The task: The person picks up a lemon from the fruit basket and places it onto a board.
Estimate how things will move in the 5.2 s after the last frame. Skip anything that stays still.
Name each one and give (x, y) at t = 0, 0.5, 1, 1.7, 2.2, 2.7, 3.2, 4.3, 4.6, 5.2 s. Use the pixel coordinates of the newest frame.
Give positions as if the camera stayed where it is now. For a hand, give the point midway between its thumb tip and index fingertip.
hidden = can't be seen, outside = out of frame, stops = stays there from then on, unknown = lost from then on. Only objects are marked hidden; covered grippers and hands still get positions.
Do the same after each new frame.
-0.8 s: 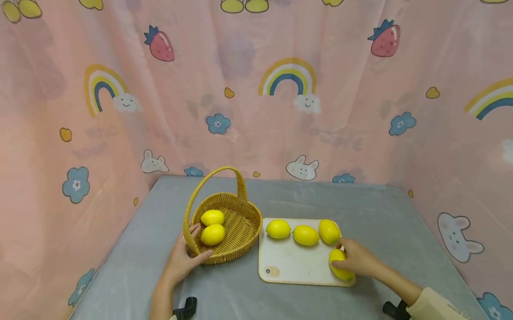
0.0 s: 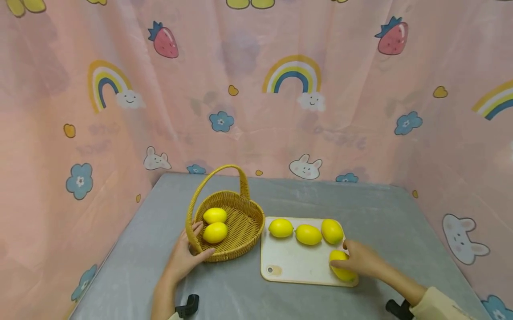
yellow lemon: (215, 233) (215, 233) (215, 233) (214, 233) (215, 232) (215, 233) (217, 235) (230, 241) (235, 237) (242, 233)
right hand: (342, 258) (315, 230) (260, 218) (215, 228) (214, 227) (215, 229) (218, 232) (230, 243) (233, 237) (240, 232)

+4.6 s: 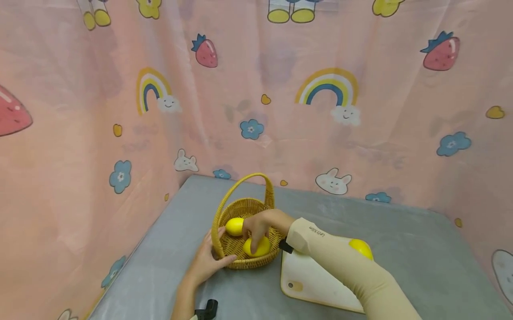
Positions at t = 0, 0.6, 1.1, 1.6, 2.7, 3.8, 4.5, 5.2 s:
yellow lemon: (256, 246) (264, 243) (275, 239) (289, 240) (328, 277) (339, 283) (340, 280) (335, 279)
right hand: (255, 246) (263, 241) (272, 238) (289, 239) (327, 270) (337, 284) (332, 277) (311, 244)

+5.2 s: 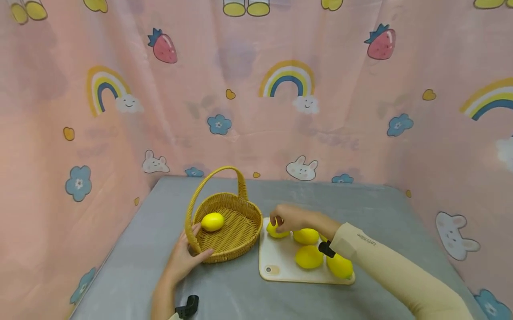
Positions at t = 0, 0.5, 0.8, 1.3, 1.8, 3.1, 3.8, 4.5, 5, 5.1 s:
yellow lemon: (212, 222) (212, 222) (212, 222) (212, 222) (210, 222) (234, 240) (243, 230) (256, 233) (266, 239) (268, 240)
right hand: (282, 229) (252, 219) (232, 217) (218, 217) (211, 223) (233, 242) (242, 233) (256, 238) (267, 243) (269, 244)

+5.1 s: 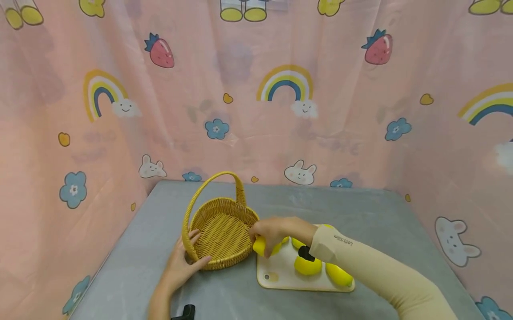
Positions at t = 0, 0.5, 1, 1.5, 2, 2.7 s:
yellow lemon: (267, 246) (272, 256) (274, 260) stops
right hand: (267, 250) (272, 259) (274, 262) (274, 263) (272, 258) (302, 232)

